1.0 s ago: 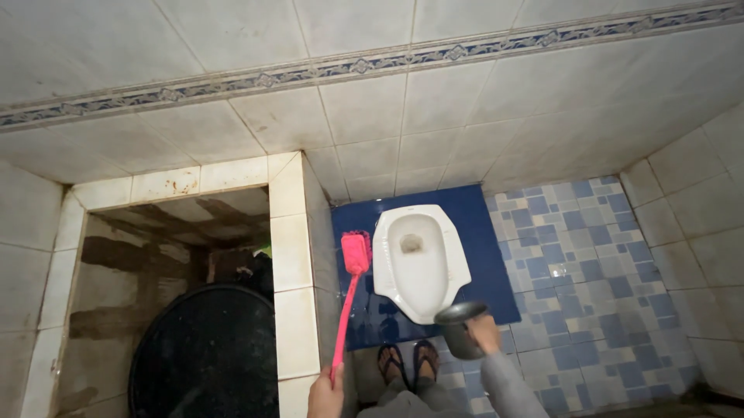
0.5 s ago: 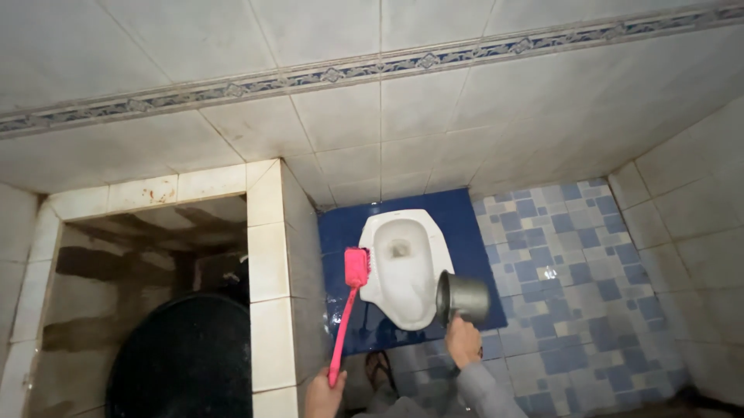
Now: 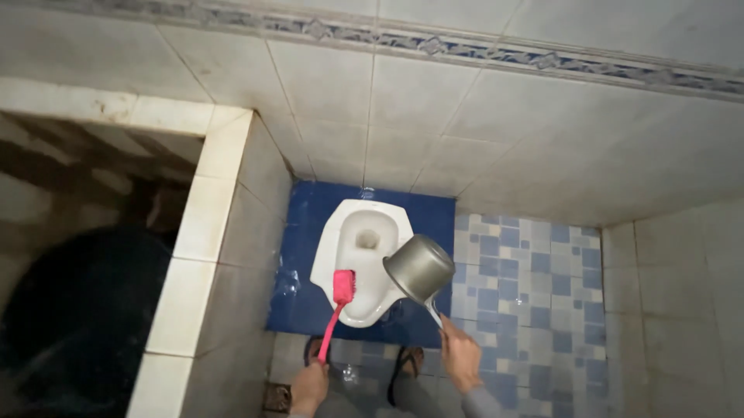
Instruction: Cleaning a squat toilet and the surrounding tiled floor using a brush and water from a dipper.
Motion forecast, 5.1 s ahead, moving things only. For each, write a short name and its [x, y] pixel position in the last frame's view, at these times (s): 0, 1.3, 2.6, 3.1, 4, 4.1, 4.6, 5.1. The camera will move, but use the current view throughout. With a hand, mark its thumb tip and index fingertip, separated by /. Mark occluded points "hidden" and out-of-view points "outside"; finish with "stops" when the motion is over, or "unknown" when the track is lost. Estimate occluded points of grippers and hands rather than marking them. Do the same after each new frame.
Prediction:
pink long-handled scrub brush: [338, 309] [382, 262] [363, 263] [359, 262] [357, 312] [366, 328] [364, 278] [365, 252]
gray water dipper: [420, 273] [464, 270] [469, 290] [463, 294] [467, 302] [470, 302] [470, 293] hidden
left hand: [327, 365]/[319, 368] [383, 293]/[378, 281] [366, 302]/[366, 291] [365, 301]/[360, 286] [360, 352]/[354, 350] [361, 370]/[364, 348] [383, 317]/[370, 297] [379, 287]/[377, 280]
right hand: [442, 331]/[441, 313] [472, 305]/[468, 324] [482, 330]/[485, 332] [474, 332]/[480, 340] [481, 341]/[484, 346] [483, 341]/[485, 345] [482, 331]/[479, 346] unknown

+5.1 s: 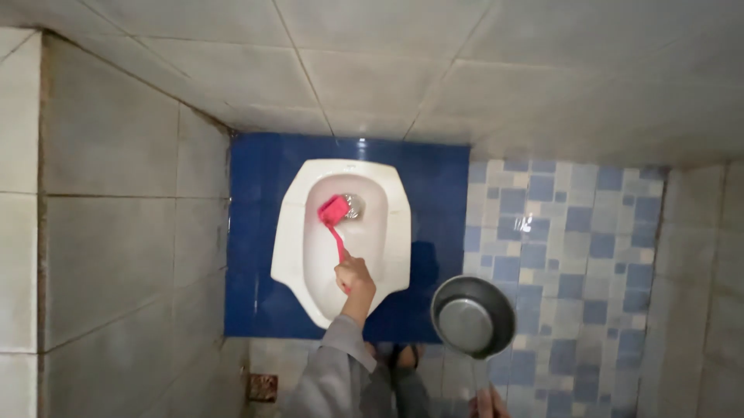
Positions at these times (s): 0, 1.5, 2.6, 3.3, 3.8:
pink long-handled scrub brush: [336, 232] [346, 304] [354, 247] [353, 287] [357, 263]
left hand: [351, 282]/[351, 270] [352, 355]/[355, 357] [361, 286]/[350, 266] [361, 330]/[355, 324] [357, 309]/[351, 292]

